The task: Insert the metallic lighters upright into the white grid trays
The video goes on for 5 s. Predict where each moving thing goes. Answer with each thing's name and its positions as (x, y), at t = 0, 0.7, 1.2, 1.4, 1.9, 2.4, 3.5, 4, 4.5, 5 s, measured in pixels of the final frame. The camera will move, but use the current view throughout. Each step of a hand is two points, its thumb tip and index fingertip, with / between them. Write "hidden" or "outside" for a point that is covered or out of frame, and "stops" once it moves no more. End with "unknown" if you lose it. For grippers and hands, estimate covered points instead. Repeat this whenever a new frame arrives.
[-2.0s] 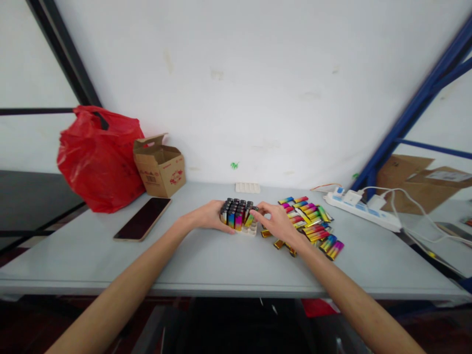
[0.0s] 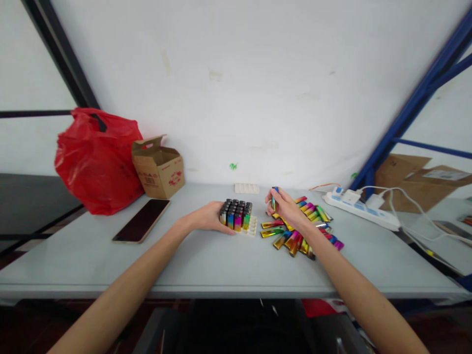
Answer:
blue and gold lighter: (274, 198) (266, 200) (253, 220) (246, 221) stops
magenta and gold lighter: (278, 208) (278, 208) (278, 208) (278, 208) (273, 210) (272, 193) hidden (258, 209) (256, 213) (256, 213)
right hand: (271, 190)/(268, 197) (261, 200)/(263, 211) (246, 225)/(255, 229) (241, 227)/(253, 228) (279, 210)/(274, 208) (277, 195)/(274, 196) unknown

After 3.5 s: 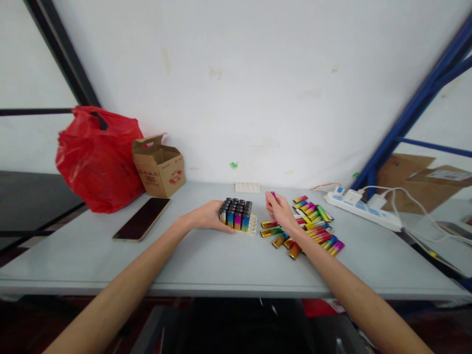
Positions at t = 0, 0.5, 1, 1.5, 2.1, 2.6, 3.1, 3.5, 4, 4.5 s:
red and gold lighter: (271, 224) (271, 224) (271, 224) (272, 220) (274, 203) (269, 200) (268, 205) (256, 214) stops

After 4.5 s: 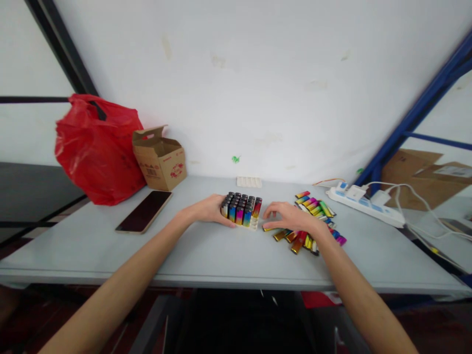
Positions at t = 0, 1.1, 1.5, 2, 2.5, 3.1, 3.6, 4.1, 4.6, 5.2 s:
green and gold lighter: (271, 226) (274, 195) (279, 197) (269, 209) (258, 212) stops
magenta and gold lighter: hidden (311, 203) (311, 203) (311, 203) (311, 203) (311, 203) (309, 202) (299, 186) (288, 191) (270, 199)
right hand: (262, 226)/(265, 223) (270, 188)/(269, 199) (269, 192)/(276, 205) (261, 202)/(271, 210) (254, 211)/(260, 212) (266, 200)/(270, 208) (302, 199)/(307, 192) (296, 183)/(298, 176) unknown

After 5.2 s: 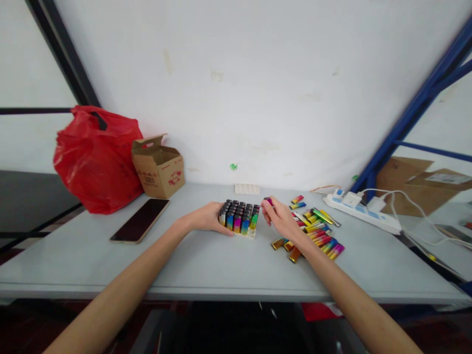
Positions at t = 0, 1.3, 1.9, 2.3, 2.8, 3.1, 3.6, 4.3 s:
magenta and gold lighter: (268, 207) (253, 225) (253, 225) (253, 225) (253, 225) (253, 225) (253, 225) hidden
red and gold lighter: (297, 200) (295, 204) (291, 206) (292, 196) (283, 202) (279, 204) (270, 208) (258, 223)
right hand: (263, 203)/(265, 213) (301, 206)/(291, 199) (290, 210)/(288, 204) (291, 193)/(289, 193) (279, 191)/(276, 197) (268, 198)/(274, 211) (266, 203)/(267, 214) (253, 228)/(262, 231)

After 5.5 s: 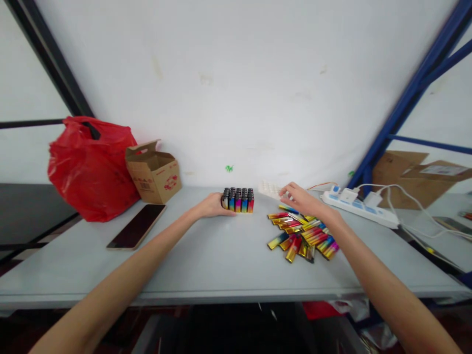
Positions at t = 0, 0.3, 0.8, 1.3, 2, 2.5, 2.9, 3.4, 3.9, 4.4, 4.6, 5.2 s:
white grid tray: (238, 209) (247, 199) stops
white grid tray: (271, 191) (252, 216) (248, 221) (250, 221) (249, 221) (252, 224) (252, 225) (249, 228) (253, 225) stops
blue and gold lighter: (288, 208) (288, 208) (288, 207) (286, 189) (270, 183) (264, 190) (252, 193) (241, 209) (237, 207) stops
silver and gold lighter: hidden hidden hidden hidden hidden hidden hidden hidden hidden (296, 213) (296, 213) (281, 195)
left hand: (237, 215)/(232, 205) (247, 205)/(239, 198) (234, 231)/(230, 212) (237, 235)/(235, 217) (238, 235)/(236, 219) (241, 242)/(238, 222) stops
right hand: (281, 200)/(279, 198) (267, 225)/(264, 221) (285, 205)/(282, 201) (279, 192)/(280, 190) (267, 185)/(263, 191) (257, 190)/(264, 205) (251, 195)/(253, 206) (237, 213)/(243, 216) (251, 206)/(253, 206) (293, 216)/(290, 212) (295, 216)/(294, 213) (276, 190)/(278, 189)

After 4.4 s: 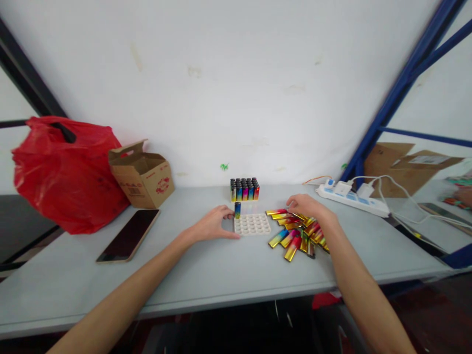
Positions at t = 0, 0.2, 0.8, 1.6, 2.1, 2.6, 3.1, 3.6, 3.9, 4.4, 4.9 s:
silver and gold lighter: (293, 208) (293, 208) (279, 193) (258, 205) (244, 211) (240, 215) stops
red and gold lighter: (277, 211) (277, 211) (277, 211) (277, 211) (277, 211) (277, 211) (276, 210) (270, 196) (257, 206) (258, 208) (250, 209)
right hand: (290, 211)/(287, 208) (292, 211)/(291, 208) (274, 188)/(275, 187) (255, 192)/(250, 205) (244, 210)/(244, 210) (243, 213)/(245, 210) (277, 210)/(278, 211) (269, 193)/(272, 196) (258, 196)/(257, 201) (248, 203)/(258, 215) (245, 207)/(251, 216)

